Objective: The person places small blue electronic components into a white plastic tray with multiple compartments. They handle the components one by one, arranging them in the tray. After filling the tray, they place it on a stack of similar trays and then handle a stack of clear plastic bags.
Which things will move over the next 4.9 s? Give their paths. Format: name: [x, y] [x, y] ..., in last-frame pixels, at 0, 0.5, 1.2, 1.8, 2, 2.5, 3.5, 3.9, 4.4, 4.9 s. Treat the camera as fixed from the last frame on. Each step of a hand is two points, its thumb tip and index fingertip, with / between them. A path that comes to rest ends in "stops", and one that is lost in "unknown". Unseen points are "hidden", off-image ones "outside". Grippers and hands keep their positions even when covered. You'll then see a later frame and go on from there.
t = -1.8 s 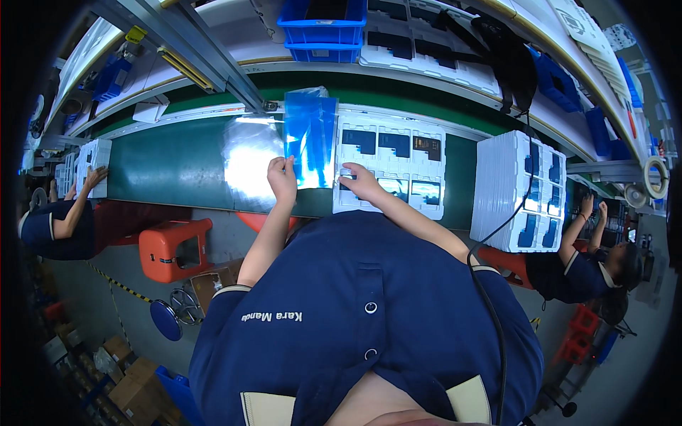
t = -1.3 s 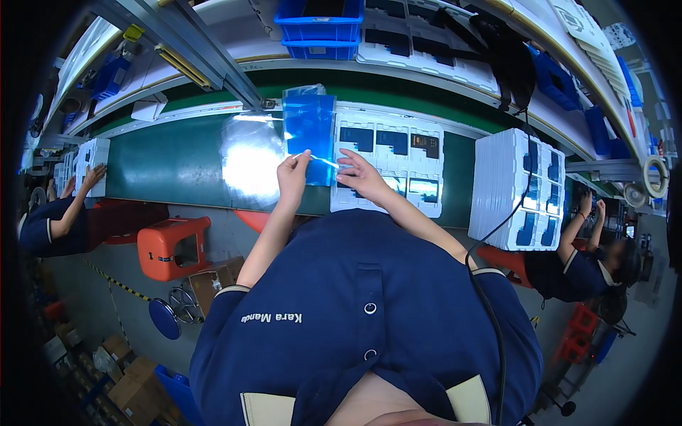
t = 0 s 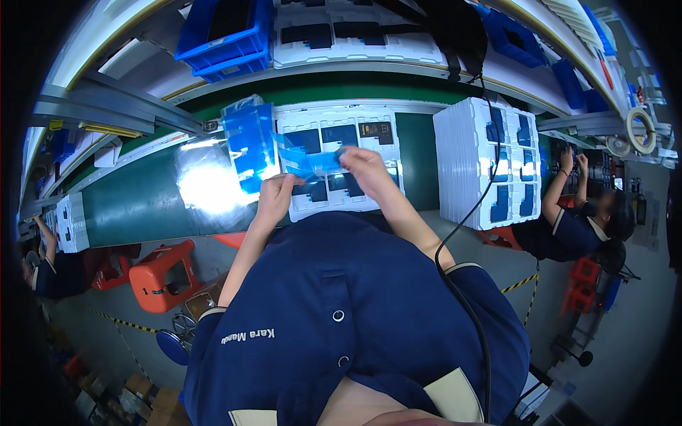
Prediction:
white plastic compartment tray: [341, 157] [341, 157] [341, 157] [341, 157] [341, 157] [339, 160] [342, 161] [345, 160] [392, 165] [398, 196]
clear backing sheet with blue films: [298, 163] [300, 172] [301, 174] [301, 175] [301, 176] [260, 156] [231, 175] stops
small blue film piece: [326, 161] [375, 131] [373, 132] [373, 132] [372, 133] [374, 131] [386, 123] [392, 117] [455, 146] [454, 185]
left hand: [291, 174]/[296, 182] [282, 172]/[295, 178] [284, 169]/[296, 178] [285, 170]/[296, 178] [286, 172]/[295, 179] [262, 171]/[265, 166] [283, 176]/[258, 159] [273, 172]/[257, 159] [272, 173]/[255, 161] [269, 171]/[252, 158]
right hand: [345, 157]/[344, 153] [390, 133]/[394, 125] [387, 134]/[391, 129] [387, 134]/[391, 129] [386, 134]/[389, 129] [391, 139]/[402, 133] [401, 156]/[399, 150] [412, 156]/[409, 141] [453, 194]/[455, 176] [443, 227]/[446, 211]

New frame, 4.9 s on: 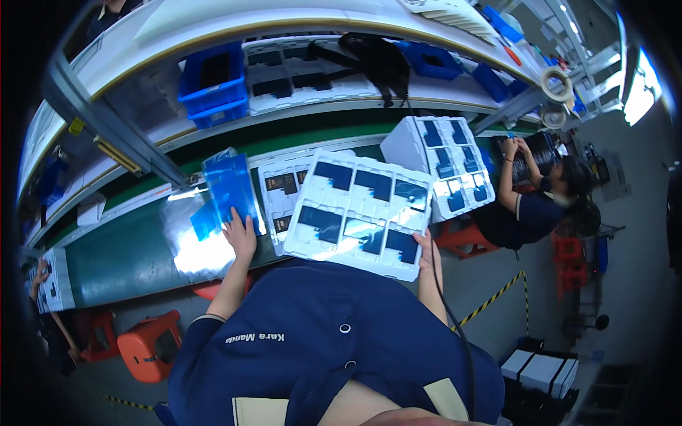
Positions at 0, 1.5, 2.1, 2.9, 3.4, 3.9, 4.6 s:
white plastic compartment tray: [364, 212] [443, 185] [448, 155] [459, 156] stops
left hand: [248, 219]/[230, 209] [257, 216]/[239, 206] [254, 215]/[235, 207] [252, 212]/[238, 204] [257, 214]/[243, 203] [256, 217]/[243, 206] [256, 223]/[244, 210]
right hand: [413, 234]/[412, 222] [466, 213]/[466, 211] [470, 190]/[470, 189] [478, 189]/[477, 189] [477, 194]/[478, 193] [476, 193]/[478, 192] [473, 197]/[483, 197]

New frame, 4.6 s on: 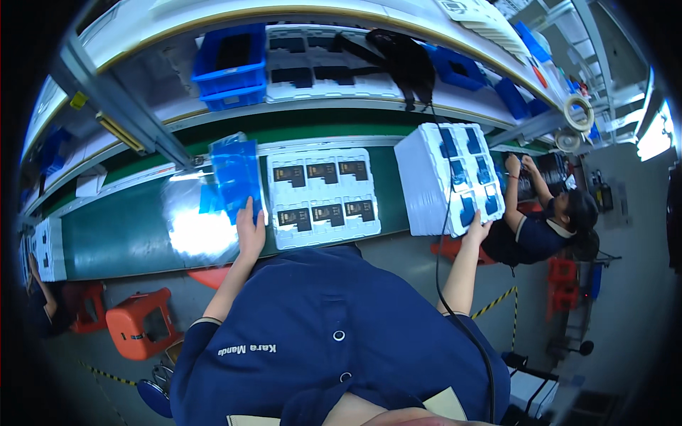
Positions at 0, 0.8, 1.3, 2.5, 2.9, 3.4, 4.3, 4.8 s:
clear backing sheet with blue films: [216, 203] [258, 203] [268, 206] [266, 212] [221, 192] [203, 206] [213, 194] [270, 203]
small blue film piece: hidden hidden [276, 198] [282, 218] [298, 200] [294, 219] stops
left hand: [261, 213]/[249, 199] [261, 209]/[260, 200] [271, 226]/[258, 196] [269, 219]/[255, 227] [226, 207]/[222, 210] [204, 208]/[206, 210] [210, 205]/[215, 202] [260, 219]/[260, 202]
right hand: [478, 211]/[487, 212] [458, 228]/[451, 224] [288, 214]/[286, 187] [292, 211]/[290, 208] [312, 197]/[312, 193] [305, 215]/[307, 208] [305, 215]/[306, 209] [301, 201]/[303, 184]

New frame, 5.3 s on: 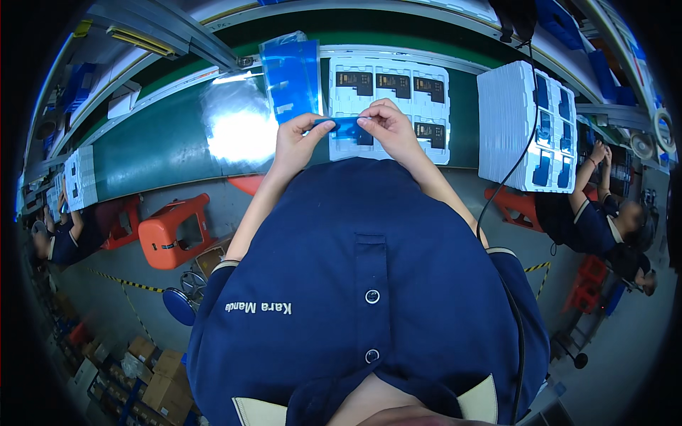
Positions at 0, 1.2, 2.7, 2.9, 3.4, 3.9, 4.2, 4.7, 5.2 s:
clear backing sheet with blue films: [334, 128] [297, 99] [342, 118] [343, 116] [342, 125] [343, 130] [344, 129] [276, 135] [237, 120]
small blue film piece: [350, 128] [392, 131] hidden hidden hidden hidden hidden [392, 132] [392, 132]
small blue film piece: hidden [295, 104] [362, 112] [354, 101] [354, 111] [354, 120] [353, 105] [413, 77] [440, 122]
left hand: [331, 126]/[330, 125] [289, 112]/[290, 111] [339, 134]/[335, 104] [335, 136]/[335, 110] [333, 139]/[338, 118] [334, 137]/[341, 120] [336, 134]/[344, 119] [274, 130]/[277, 121] [238, 133]/[217, 121]
right hand: [361, 122]/[359, 119] [403, 131]/[409, 121] [353, 120]/[351, 106] [358, 118]/[355, 105] [366, 119]/[358, 116] [364, 122]/[356, 117] [374, 112]/[364, 107] [430, 93]/[426, 84] [450, 133]/[452, 126]

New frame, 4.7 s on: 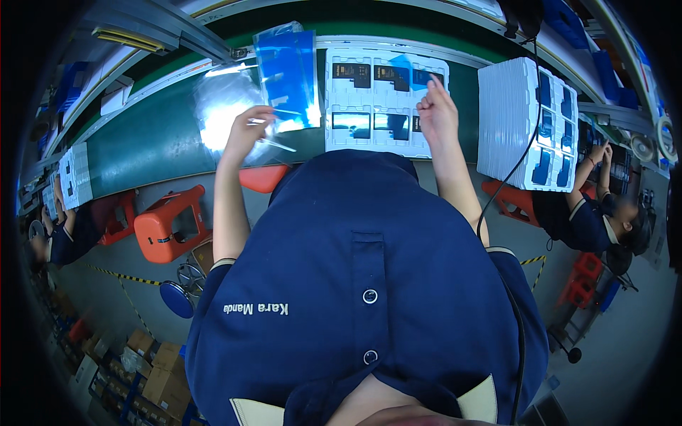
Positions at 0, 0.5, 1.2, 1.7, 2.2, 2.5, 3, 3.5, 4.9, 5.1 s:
clear backing sheet with blue films: [272, 128] [232, 112] hidden hidden hidden hidden hidden hidden hidden hidden
small blue film piece: [413, 70] [441, 115] [430, 128] stops
left hand: [270, 123]/[272, 113] [233, 125]/[212, 112] [265, 113]/[253, 106] [262, 111]/[253, 106] [271, 107]/[260, 103] [280, 108]/[269, 102] [279, 107]/[268, 102] [278, 107]/[267, 102] [278, 110]/[264, 115] [279, 109]/[271, 119]
right hand: [431, 88]/[427, 78] [450, 128]/[452, 121] [442, 134]/[444, 126] [438, 133]/[441, 127] [437, 133]/[441, 126] [438, 133]/[441, 126] [440, 133]/[442, 128] [438, 132]/[441, 127] [434, 135]/[446, 124] [408, 126]/[418, 110]

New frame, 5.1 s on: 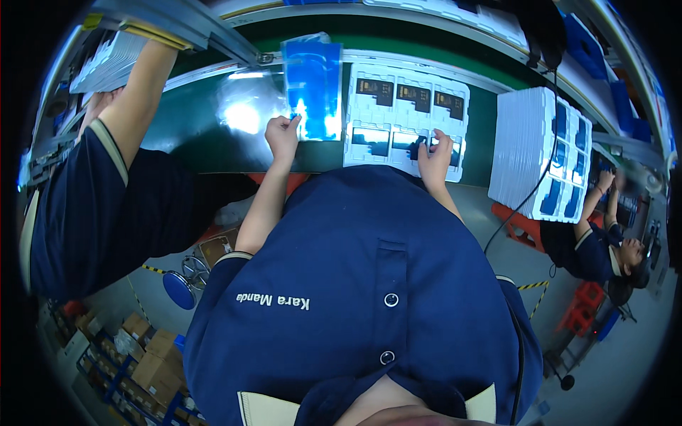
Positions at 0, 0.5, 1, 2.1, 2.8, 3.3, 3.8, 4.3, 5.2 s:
clear backing sheet with blue films: [313, 91] [313, 92] [325, 86] [329, 125] [283, 91] [304, 97] [309, 93] [312, 96] [338, 107]
small blue film piece: hidden hidden [356, 114] [353, 127] [396, 76] [375, 92] [374, 94] [373, 92] [375, 84]
left hand: [299, 118]/[291, 127] [291, 119]/[286, 113] [335, 119]/[322, 101] [334, 123]/[330, 126] [292, 106]/[295, 109] [302, 107]/[301, 108] [305, 104]/[302, 97] [305, 101]/[288, 81] [336, 115]/[336, 118]
right hand: [424, 146]/[436, 131] [357, 146]/[356, 134] [356, 132]/[369, 90] [359, 130]/[363, 125] [402, 89]/[404, 84] [386, 95]/[393, 87] [386, 95]/[392, 89] [384, 95]/[391, 86] [372, 117]/[371, 115]

